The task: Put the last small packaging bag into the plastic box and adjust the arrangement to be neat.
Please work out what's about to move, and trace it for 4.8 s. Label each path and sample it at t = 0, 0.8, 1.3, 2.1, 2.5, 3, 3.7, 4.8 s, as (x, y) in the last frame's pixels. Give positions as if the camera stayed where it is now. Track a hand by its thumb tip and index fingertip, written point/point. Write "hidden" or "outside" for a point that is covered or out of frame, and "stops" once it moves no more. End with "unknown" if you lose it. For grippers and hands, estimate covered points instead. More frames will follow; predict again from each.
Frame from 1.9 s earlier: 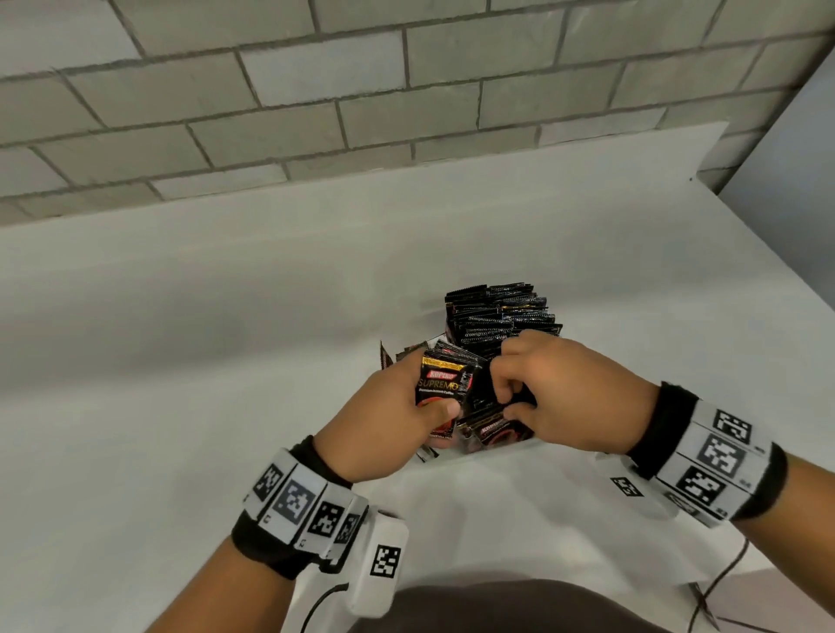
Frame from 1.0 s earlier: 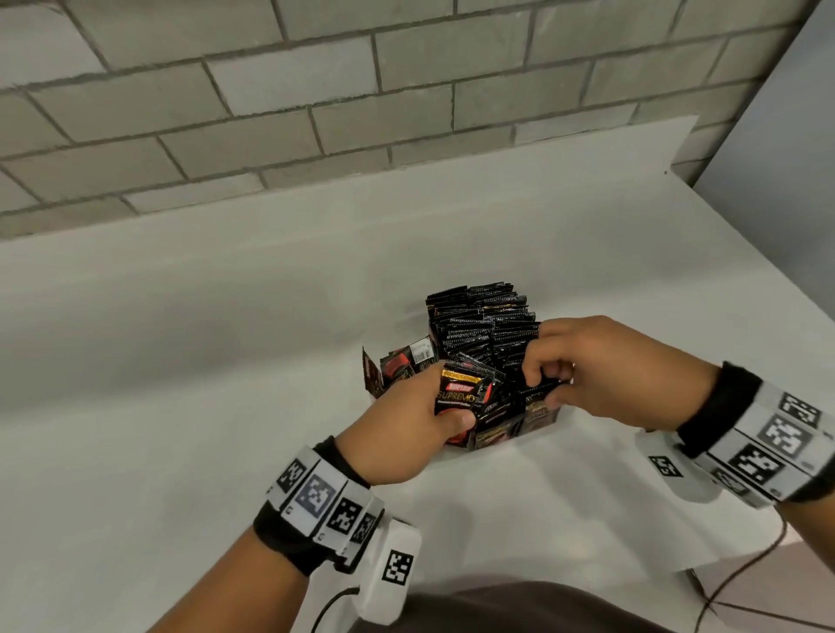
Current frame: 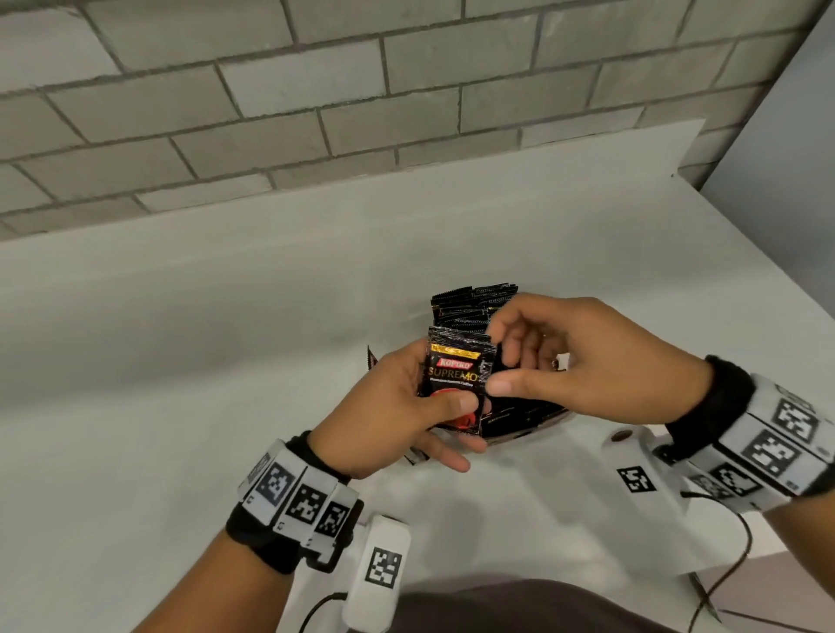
small stack of black coffee sachets: (457, 378) (477, 433) (454, 401) (510, 368) (537, 330) (494, 426) (490, 425) hidden
black and red coffee sachet: hidden (555, 396) (500, 423) hidden hidden hidden hidden hidden
bunch of black coffee sachets: (394, 362) (394, 362) (394, 362) (394, 362) (394, 362) (394, 362) (394, 362) (425, 408)
left hand: (473, 399)/(477, 361) (478, 446)/(478, 457) (472, 409)/(478, 421) (492, 412)/(474, 383) (506, 462)/(507, 457) (453, 421)/(469, 400) (445, 411)/(465, 396) (427, 414)/(414, 366)
right hand: (492, 393)/(491, 346) (575, 374)/(577, 362) (519, 421)/(517, 412) (511, 397)/(506, 345) (566, 339)/(551, 320) (513, 422)/(510, 407) (506, 426)/(496, 424) (486, 424)/(462, 406)

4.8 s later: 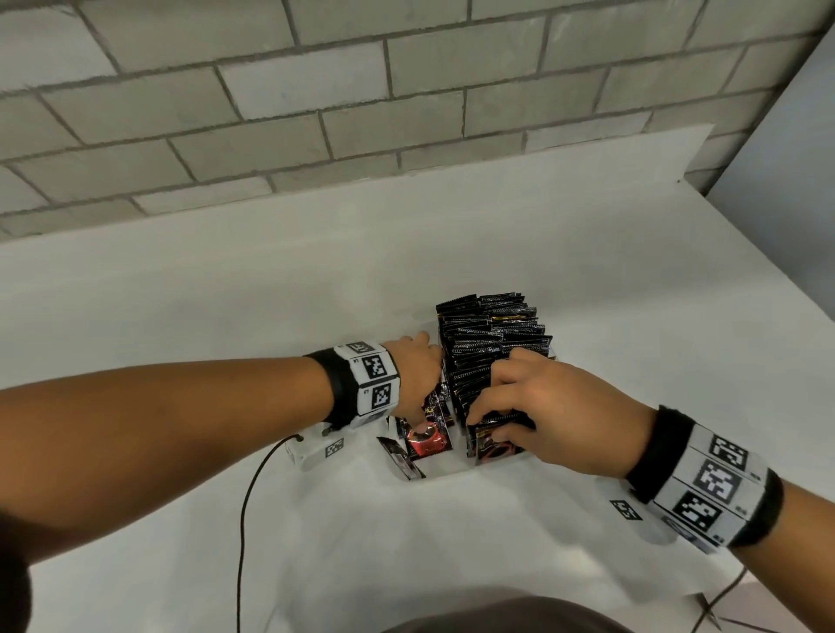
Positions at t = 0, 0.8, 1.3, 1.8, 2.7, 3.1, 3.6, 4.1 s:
bunch of black coffee sachets: (428, 424) (429, 359) (387, 431) (381, 321) (502, 344) (500, 323) (532, 302) (536, 306)
black and red coffee sachet: hidden hidden hidden (431, 444) (444, 446) (429, 357) hidden hidden
left hand: (429, 425)/(416, 375) (417, 379)/(430, 356) (372, 438)/(395, 417) (375, 330)/(381, 296) (433, 453)/(431, 424) (431, 368)/(416, 365) (407, 430)/(459, 404) (411, 421)/(447, 410)
right hand: (490, 439)/(466, 421) (496, 439)/(471, 420) (495, 438)/(472, 419) (486, 437)/(469, 370) (499, 355)/(496, 320) (503, 334)/(489, 284) (525, 312)/(525, 276) (529, 317)/(529, 281)

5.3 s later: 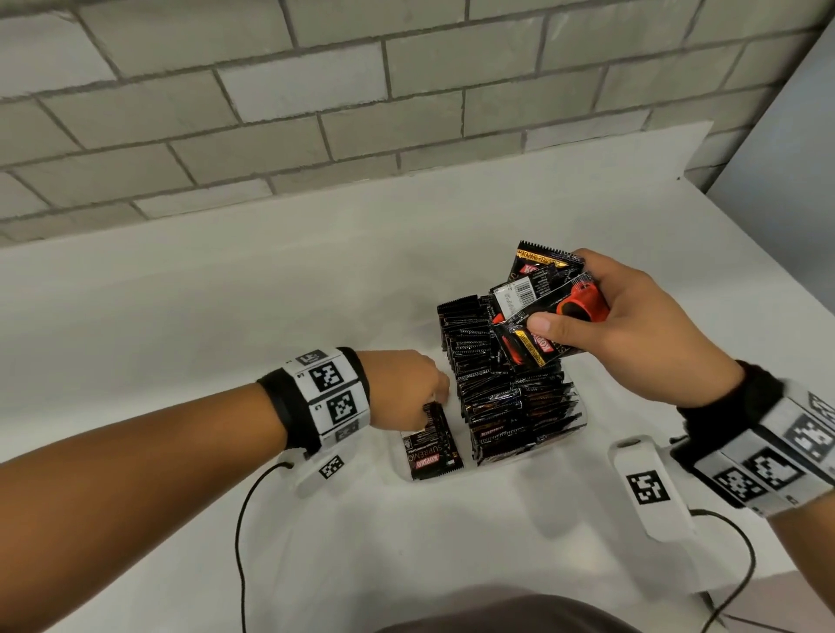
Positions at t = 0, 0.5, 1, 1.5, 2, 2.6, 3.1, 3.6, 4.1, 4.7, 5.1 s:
bunch of black coffee sachets: (544, 307) (523, 311) (524, 314) (465, 312) (389, 340) (390, 341) (370, 339) (375, 341) (294, 352) (305, 354) (308, 358)
black and red coffee sachet: (431, 446) (427, 453) (425, 452) (392, 361) hidden hidden hidden hidden hidden hidden hidden
black and red coffee sachet: hidden hidden hidden hidden hidden hidden (427, 299) (423, 302) (397, 296) (393, 325) (405, 333)
black and red coffee sachet: hidden hidden hidden hidden hidden hidden hidden hidden (348, 345) (359, 350) (362, 355)
left hand: (425, 413)/(443, 393) (408, 432)/(439, 414) (410, 436)/(425, 433) (407, 363)/(423, 332) (351, 313)/(398, 295) (389, 325)/(402, 309) (378, 333)/(381, 307) (369, 335)/(367, 313) (285, 345)/(286, 322) (297, 348)/(299, 328) (301, 352)/(303, 331)
right hand: (532, 318)/(532, 285) (515, 326)/(514, 294) (516, 330)/(517, 296) (459, 320)/(457, 273) (393, 369)/(389, 318) (398, 333)/(411, 332) (451, 279)/(462, 277) (442, 300)/(433, 297) (413, 275)/(410, 282) (403, 326)/(409, 310) (418, 333)/(414, 308)

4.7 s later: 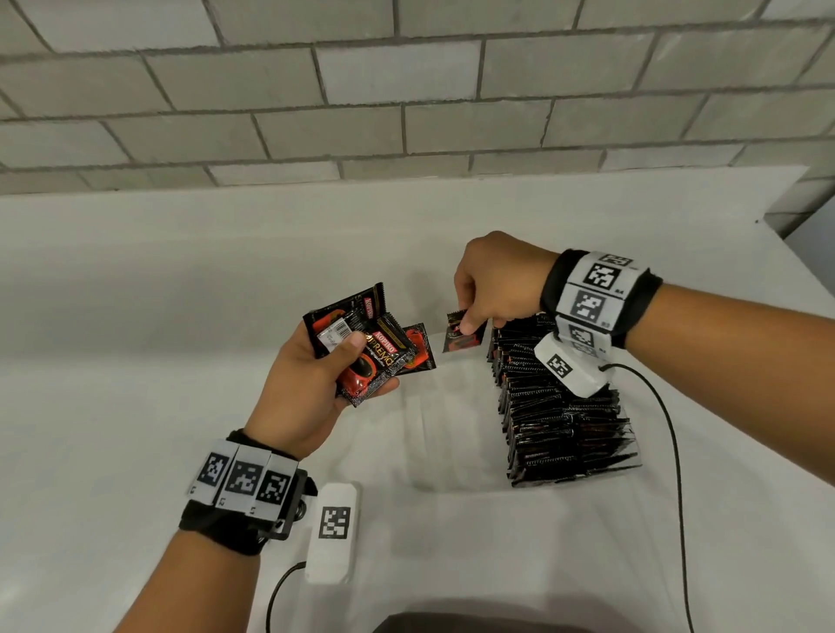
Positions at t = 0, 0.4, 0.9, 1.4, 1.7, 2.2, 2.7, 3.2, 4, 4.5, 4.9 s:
bunch of black coffee sachets: (361, 343) (364, 347) (373, 347) (350, 323) (379, 334) (403, 338) (347, 329) (381, 341) (398, 328) (366, 336) (371, 336)
black and red coffee sachet: (465, 330) (469, 339) (472, 351) (472, 351) (472, 351) (472, 351) (472, 351) hidden hidden hidden hidden
black and red coffee sachet: (415, 348) (417, 354) (428, 352) (461, 307) (447, 296) (454, 314) (461, 329) (471, 349) (477, 356) (477, 356) hidden
black and red coffee sachet: hidden hidden hidden hidden hidden hidden hidden hidden (440, 339) (450, 291) (465, 349)
left hand: (356, 336)/(358, 316) (360, 341)/(361, 320) (369, 339)/(372, 318) (348, 324)/(351, 296) (378, 331)/(375, 302) (417, 331)/(413, 304) (351, 328)/(347, 302) (383, 340)/(380, 313) (408, 328)/(409, 305) (369, 334)/(368, 313) (374, 335)/(371, 312)
right hand: (461, 331)/(470, 315) (473, 340)/(471, 314) (458, 333)/(458, 303) (482, 319)/(490, 308) (463, 320)/(460, 294) (446, 343)/(451, 295) (474, 312)/(471, 309) (488, 321)/(481, 321) (461, 337)/(469, 309) (475, 271)/(467, 275) (468, 325)/(466, 318)

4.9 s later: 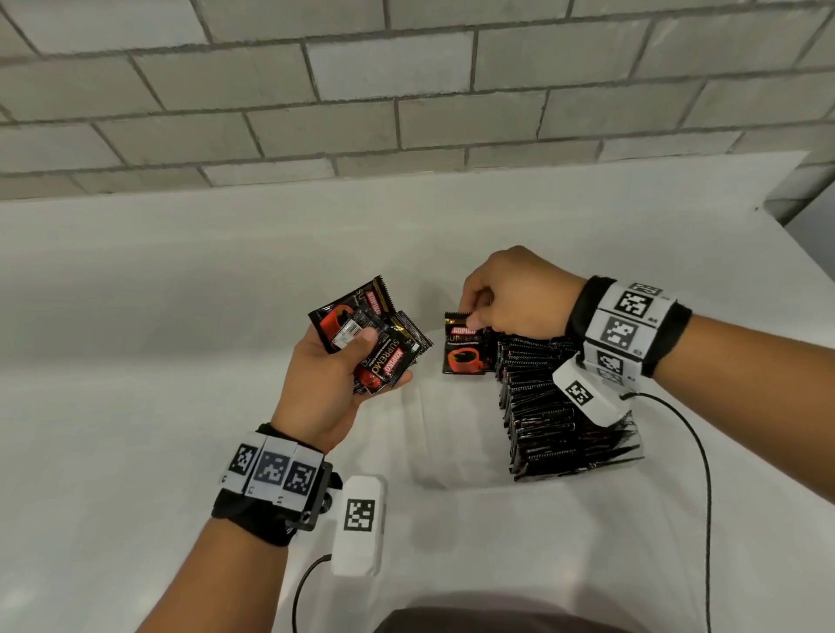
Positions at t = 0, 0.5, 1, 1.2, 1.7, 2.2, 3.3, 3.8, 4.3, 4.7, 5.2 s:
bunch of black coffee sachets: (369, 334) (380, 337) (386, 339) (394, 331) (379, 338) (370, 323) (386, 337) (418, 356) (349, 350) (371, 358) (424, 324)
black and red coffee sachet: hidden hidden hidden hidden (448, 259) (462, 292) (475, 428) stops
black and red coffee sachet: hidden hidden hidden hidden hidden hidden hidden (427, 296) (473, 356) (470, 363) (489, 376)
left hand: (372, 333)/(369, 309) (383, 336)/(380, 312) (390, 337)/(386, 314) (396, 330)/(400, 306) (386, 335)/(387, 313) (377, 323)/(377, 301) (395, 336)/(391, 313) (420, 342)/(420, 319) (355, 337)/(326, 292) (378, 348)/(346, 305) (432, 314)/(443, 301)
right hand: (467, 320)/(464, 313) (484, 320)/(480, 323) (476, 320)/(479, 315) (436, 302)/(445, 297) (472, 256)/(486, 253) (478, 284)/(480, 283) (457, 318)/(463, 302) (457, 292)/(471, 287) (476, 332)/(474, 333) (477, 340)/(472, 327) (428, 338)/(425, 289)

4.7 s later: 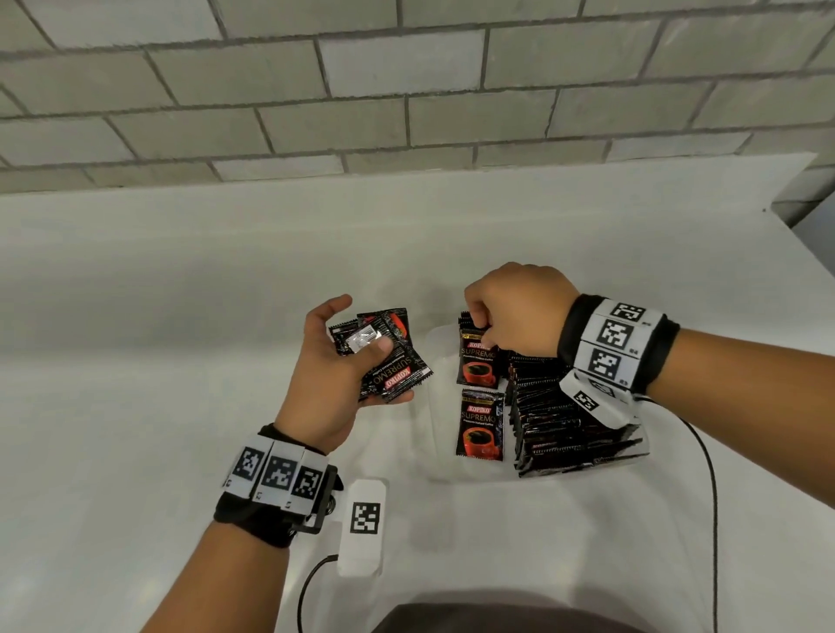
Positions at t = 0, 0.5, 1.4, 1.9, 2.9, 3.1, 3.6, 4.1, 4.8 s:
bunch of black coffee sachets: (380, 352) (434, 319) (521, 266) (528, 267) (528, 274) (524, 275) (467, 293) (440, 307) (428, 309)
black and red coffee sachet: (480, 426) (480, 426) (490, 428) (487, 418) (490, 370) (480, 426) stops
black and red coffee sachet: (479, 358) (500, 372) stops
black and red coffee sachet: hidden hidden hidden hidden hidden hidden hidden (486, 332) (502, 325)
left hand: (387, 342)/(355, 300) (442, 309)/(453, 296) (472, 431)/(468, 390) (472, 406)/(474, 379) (477, 373)/(458, 335) (470, 355)/(454, 320) (464, 321)/(471, 290) (447, 322)/(457, 306) (435, 335)/(431, 307)
right hand: (484, 336)/(480, 323) (438, 331)/(435, 284) (520, 277)/(524, 237) (526, 279)/(530, 236) (527, 285)/(529, 244) (520, 285)/(525, 251) (479, 292)/(494, 270) (510, 298)/(477, 292) (510, 315)/(483, 282)

